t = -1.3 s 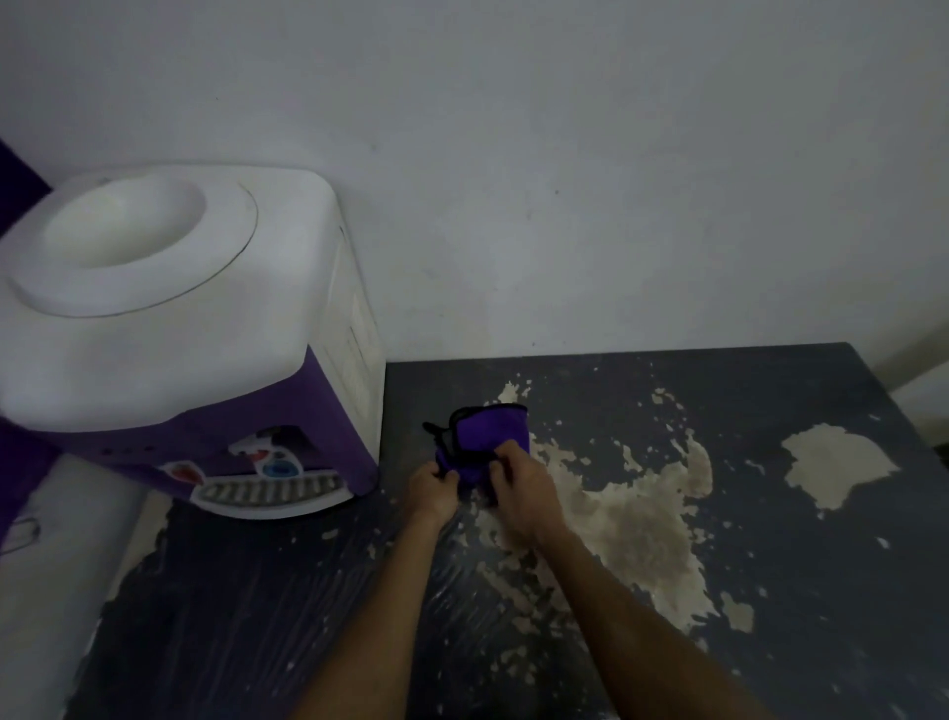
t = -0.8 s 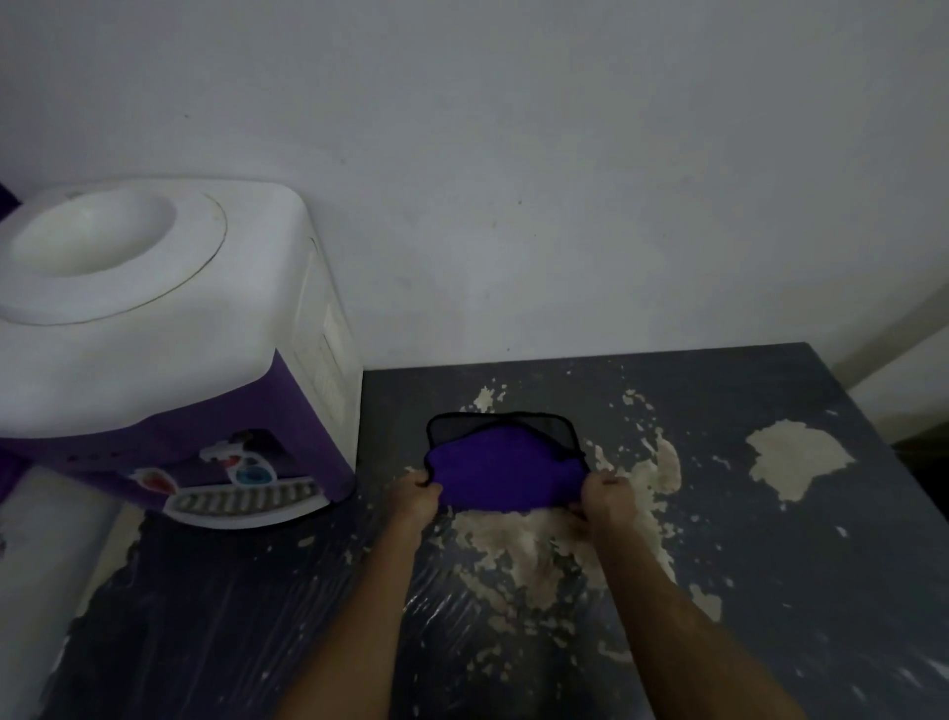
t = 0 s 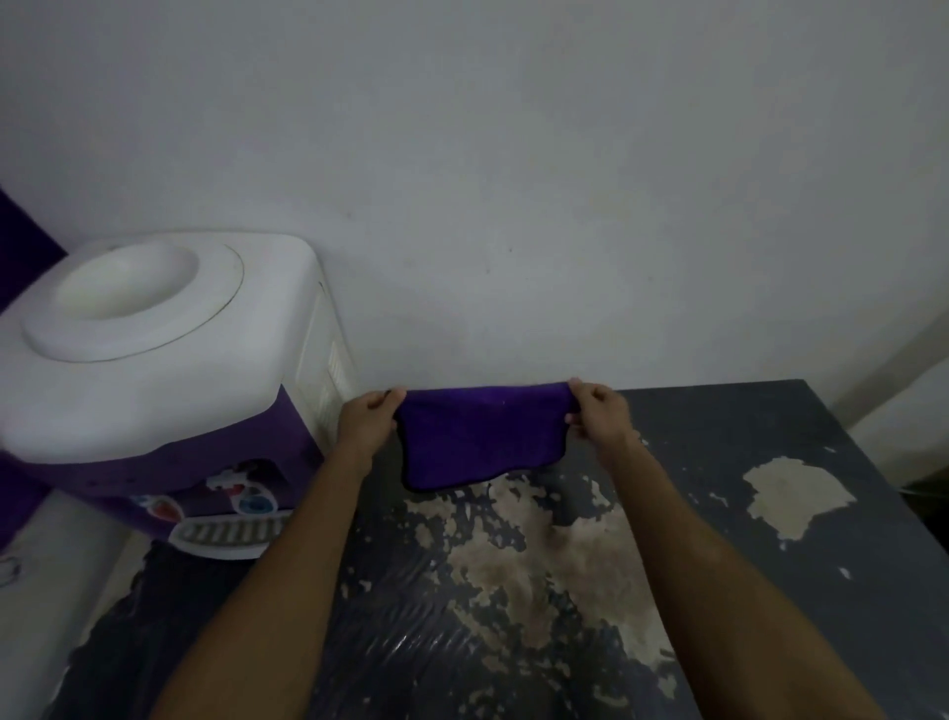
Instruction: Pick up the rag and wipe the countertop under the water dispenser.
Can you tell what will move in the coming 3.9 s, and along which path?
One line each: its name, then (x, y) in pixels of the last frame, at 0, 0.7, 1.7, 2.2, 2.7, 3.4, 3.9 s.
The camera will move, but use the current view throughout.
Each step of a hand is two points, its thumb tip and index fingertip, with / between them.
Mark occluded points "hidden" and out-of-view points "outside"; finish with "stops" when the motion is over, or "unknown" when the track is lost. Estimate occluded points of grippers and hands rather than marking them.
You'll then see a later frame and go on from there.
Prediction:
purple rag with black trim: (483, 434) (493, 505) (495, 525) (464, 507) (452, 525) (451, 482) (451, 478)
left hand: (403, 387)/(407, 403) (419, 542)/(410, 544) (410, 555)/(405, 556) (438, 495)/(448, 510) (416, 529)/(416, 526) (447, 506)/(430, 463) (427, 493)/(417, 463)
right hand: (575, 382)/(571, 397) (585, 523)/(583, 530) (581, 536)/(584, 561) (447, 545)/(442, 522) (488, 545)/(483, 533) (451, 511)/(476, 460) (469, 482)/(487, 444)

